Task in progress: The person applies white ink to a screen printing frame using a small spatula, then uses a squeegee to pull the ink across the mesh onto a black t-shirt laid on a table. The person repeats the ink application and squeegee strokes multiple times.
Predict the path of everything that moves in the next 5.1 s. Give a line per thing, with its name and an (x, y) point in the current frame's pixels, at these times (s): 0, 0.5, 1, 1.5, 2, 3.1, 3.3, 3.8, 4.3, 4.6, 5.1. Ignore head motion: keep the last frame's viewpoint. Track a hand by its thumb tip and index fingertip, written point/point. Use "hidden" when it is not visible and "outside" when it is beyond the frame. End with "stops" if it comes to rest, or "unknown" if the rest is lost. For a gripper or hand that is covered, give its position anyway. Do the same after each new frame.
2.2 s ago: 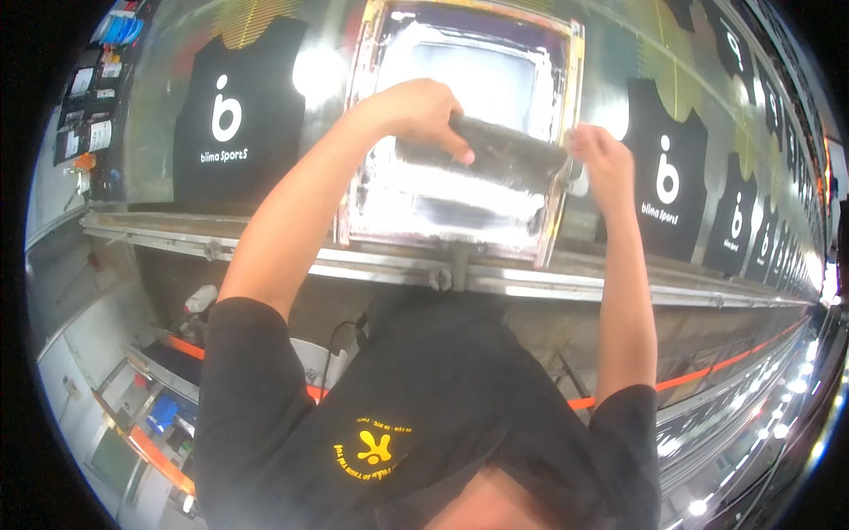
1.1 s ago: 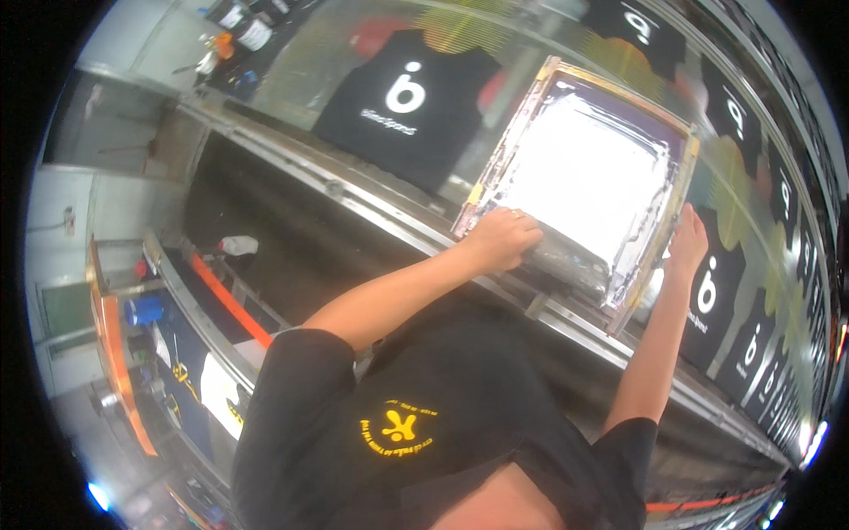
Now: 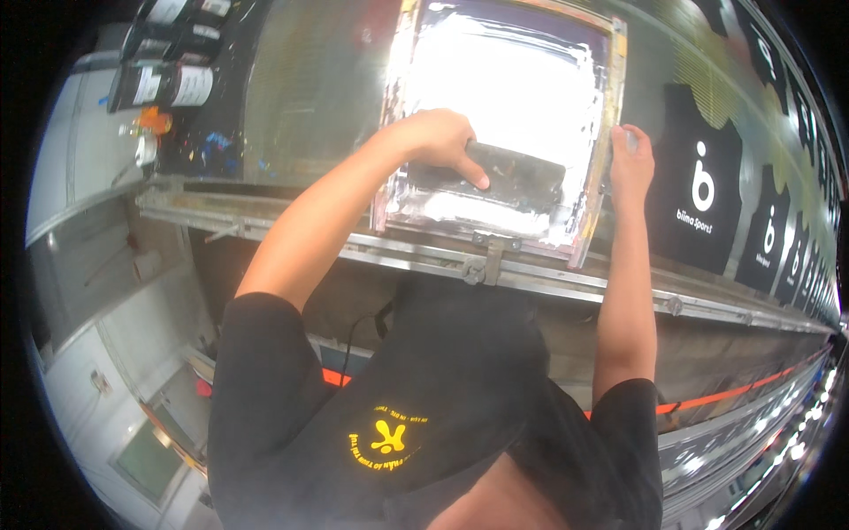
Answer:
dark flat squeegee: (487, 179) (533, 22) (528, 45) (503, 238) (518, 47) (537, 8) (527, 70) (516, 181) (528, 57) (523, 21) (484, 237)
left hand: (480, 187)/(452, 158) (513, 24)/(496, 7) (521, 60)/(494, 40) (471, 239)/(477, 239) (516, 55)/(487, 29) (525, 17)/outside (520, 84)/(490, 60) (507, 205)/(477, 170) (519, 66)/(489, 39) (514, 28)/(496, 8) (443, 249)/(463, 229)
right hand: (615, 127)/(625, 128) (614, 110)/(629, 114) (554, 66)/(568, 49) (541, 263)/(540, 249) (547, 58)/(574, 52) (552, 24)/(570, 17) (545, 85)/(572, 78) (529, 203)/(560, 192) (636, 125)/(640, 132) (619, 117)/(614, 125) (632, 124)/(624, 134)

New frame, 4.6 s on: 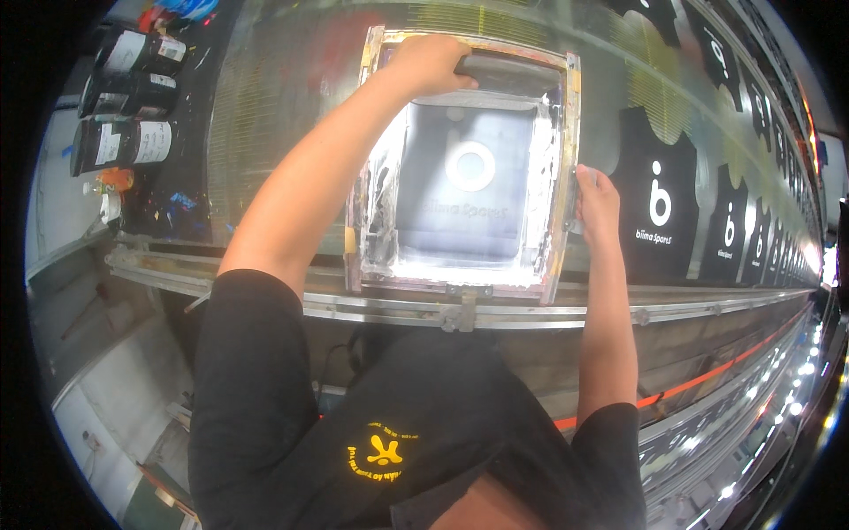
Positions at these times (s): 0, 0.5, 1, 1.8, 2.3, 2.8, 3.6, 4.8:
screen printing frame with side handle: (464, 166) (465, 187) (498, 218) (302, 396) (73, 339) (118, 332) (76, 251) (110, 98)
dark flat squeegee: (484, 77) (461, 292) (435, 367) (210, 347) (126, 366) (137, 397) (72, 308) (96, 75)
left hand: (476, 86)/(456, 63) (424, 316)/(441, 299) (423, 409)/(392, 393) (173, 359)/(223, 319) (125, 400)/(124, 374) (131, 416)/(129, 400) (65, 315)/(67, 306) unknown
right hand: (581, 165)/(576, 171) (595, 178)/(586, 185) (633, 251)/(630, 243) (632, 469)/(654, 402) unknown

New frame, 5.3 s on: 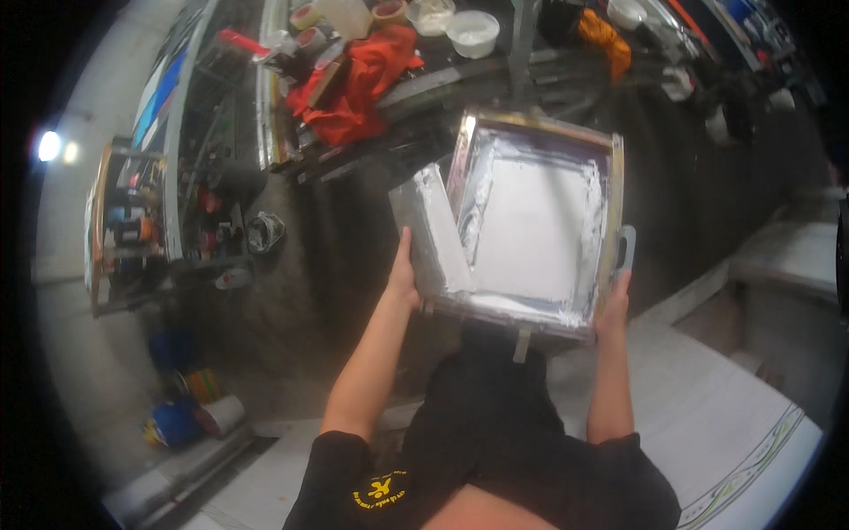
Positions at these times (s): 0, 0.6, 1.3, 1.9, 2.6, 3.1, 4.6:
screen printing frame with side handle: (528, 225) (504, 191) (494, 190) (503, 180) stops
dark flat squeegee: (431, 235) (418, 154) (424, 147) (415, 153) stops
black can of white ink: (289, 62) (289, 62) (289, 62) (289, 62) (280, 46) (248, 85) (236, 150)
red-handled spatula: (259, 50) (259, 50) (259, 50) (259, 50) (255, 38) (162, 76) (185, 259)
left hand: (404, 226)/(437, 232) (400, 144)/(405, 167) (401, 137)/(407, 156) (259, 152)/(273, 156) (284, 61)/(268, 52) (245, 90)/(225, 66) (233, 154)/(191, 116)
right hand: (629, 271)/(599, 268) (581, 242)/(558, 243) (348, 232)/(324, 199) (122, 198)/(52, 274) (242, 127)/(238, 136) (183, 92)/(181, 77) (235, 288)/(242, 281)

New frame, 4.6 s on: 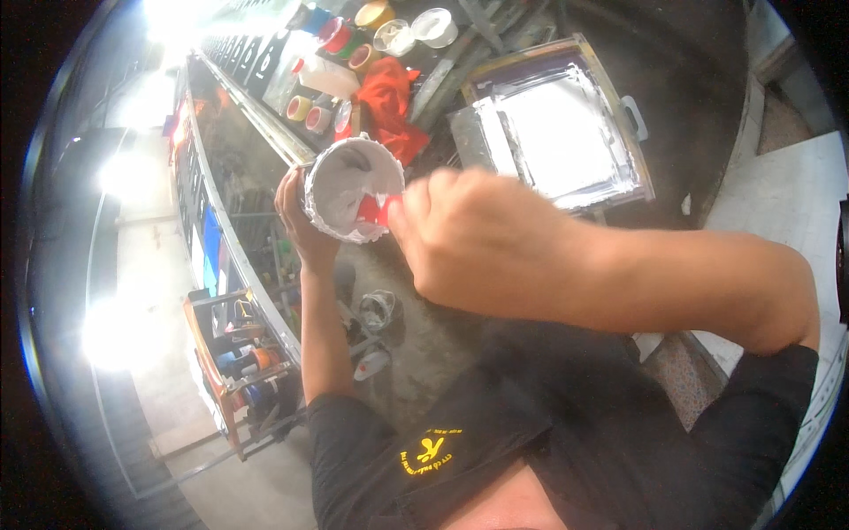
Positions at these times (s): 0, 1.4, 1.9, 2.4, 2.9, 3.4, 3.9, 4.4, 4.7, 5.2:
black can of white ink: (350, 191) (377, 167) (368, 138) (390, 149) (374, 147) (393, 158) (382, 127) (379, 185) (389, 208) (412, 200)
red-handled spatula: (377, 211) (438, 165) (437, 147) (416, 99) (428, 85) (455, 147) (442, 120) (425, 215) (412, 249) (478, 211)
left hand: (350, 195)/(297, 173) (388, 201)/(342, 142) (358, 152)/(318, 106) (383, 189)/(341, 123) (372, 182)/(325, 120) (377, 168)/(341, 119) (384, 169)/(344, 115) (401, 221)/(354, 191) (405, 237)/(353, 218) (429, 236)/(378, 209)
right hand: (434, 230)/(439, 216) (484, 174)/(481, 168) (466, 146)/(477, 159) (466, 124)/(466, 110) (487, 129)/(478, 126) (495, 142)/(493, 138) (496, 118)/(472, 110) (526, 223)/(509, 207) (492, 250)/(492, 262) (571, 235)/(560, 219)

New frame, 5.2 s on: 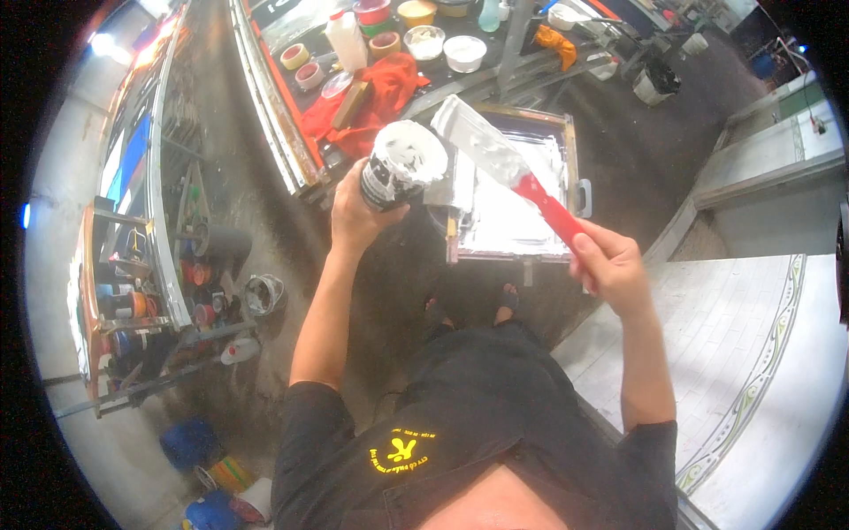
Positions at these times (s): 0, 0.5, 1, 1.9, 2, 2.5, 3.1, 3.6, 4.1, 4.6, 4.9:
black can of white ink: (402, 166) (488, 129) (457, 170) (467, 204) (486, 193) (531, 158) (473, 199) (458, 207) (442, 220) (416, 210) (405, 191)
red-handled spatula: (524, 183) (613, 229) (587, 241) (582, 168) (584, 160) (620, 176) (546, 227) (509, 201) (484, 219) (462, 196) (476, 191)
left hand: (404, 207)/(367, 159) (499, 173)/(472, 130) (478, 211)/(447, 179) (485, 242)/(447, 202) (497, 229)/(464, 186) (524, 187)/(507, 141) (443, 220)/(438, 171) (439, 251)/(421, 190) (422, 255)/(396, 196) (412, 254)/(375, 190) (386, 220)/(356, 161)
right hand: (577, 235)/(564, 222) (624, 261)/(628, 237) (597, 264)/(585, 261) (589, 190)/(580, 187) (594, 189)/(585, 185) (658, 208)/(654, 188) (593, 226)/(590, 246) (545, 199)/(543, 195) (524, 202)/(527, 198) (508, 187)/(509, 173) (514, 204)/(517, 208)

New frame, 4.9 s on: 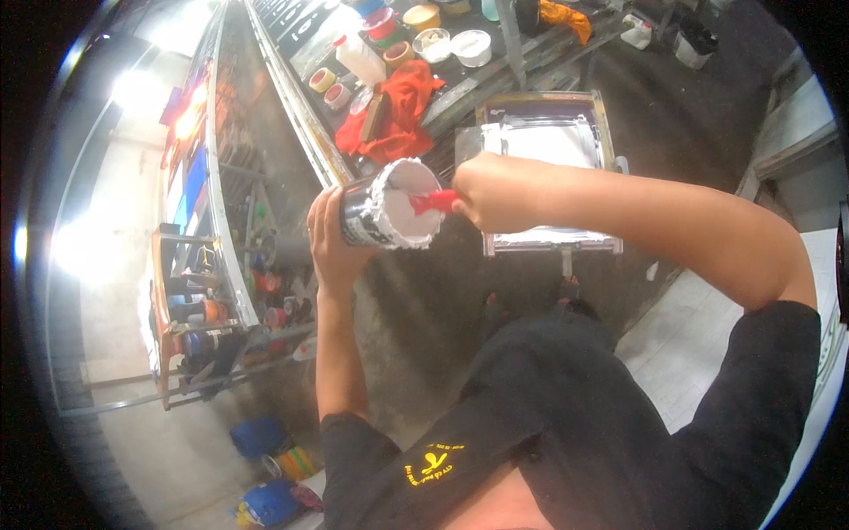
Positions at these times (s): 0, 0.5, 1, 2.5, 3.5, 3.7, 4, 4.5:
black can of white ink: (390, 207) (377, 191) (383, 200) (374, 161) (359, 174) (359, 178) (388, 188) (380, 187)
red-handled spatula: (430, 203) (415, 200) hidden (432, 137) (425, 203) (423, 151) (420, 139) (418, 137)
left hand: (383, 232)/(338, 191) (383, 224)/(329, 178) (386, 225)/(338, 177) (377, 205)/(341, 151) (338, 183)/(305, 148) (348, 201)/(315, 157) (385, 228)/(356, 166) (366, 225)/(337, 163)
right hand: (466, 209)/(476, 211) (448, 192)/(452, 188) (448, 193)/(448, 186) (454, 143)/(462, 141) (451, 203)/(459, 225) (459, 171)/(468, 175) (465, 146)/(461, 139) (460, 163)/(462, 153)

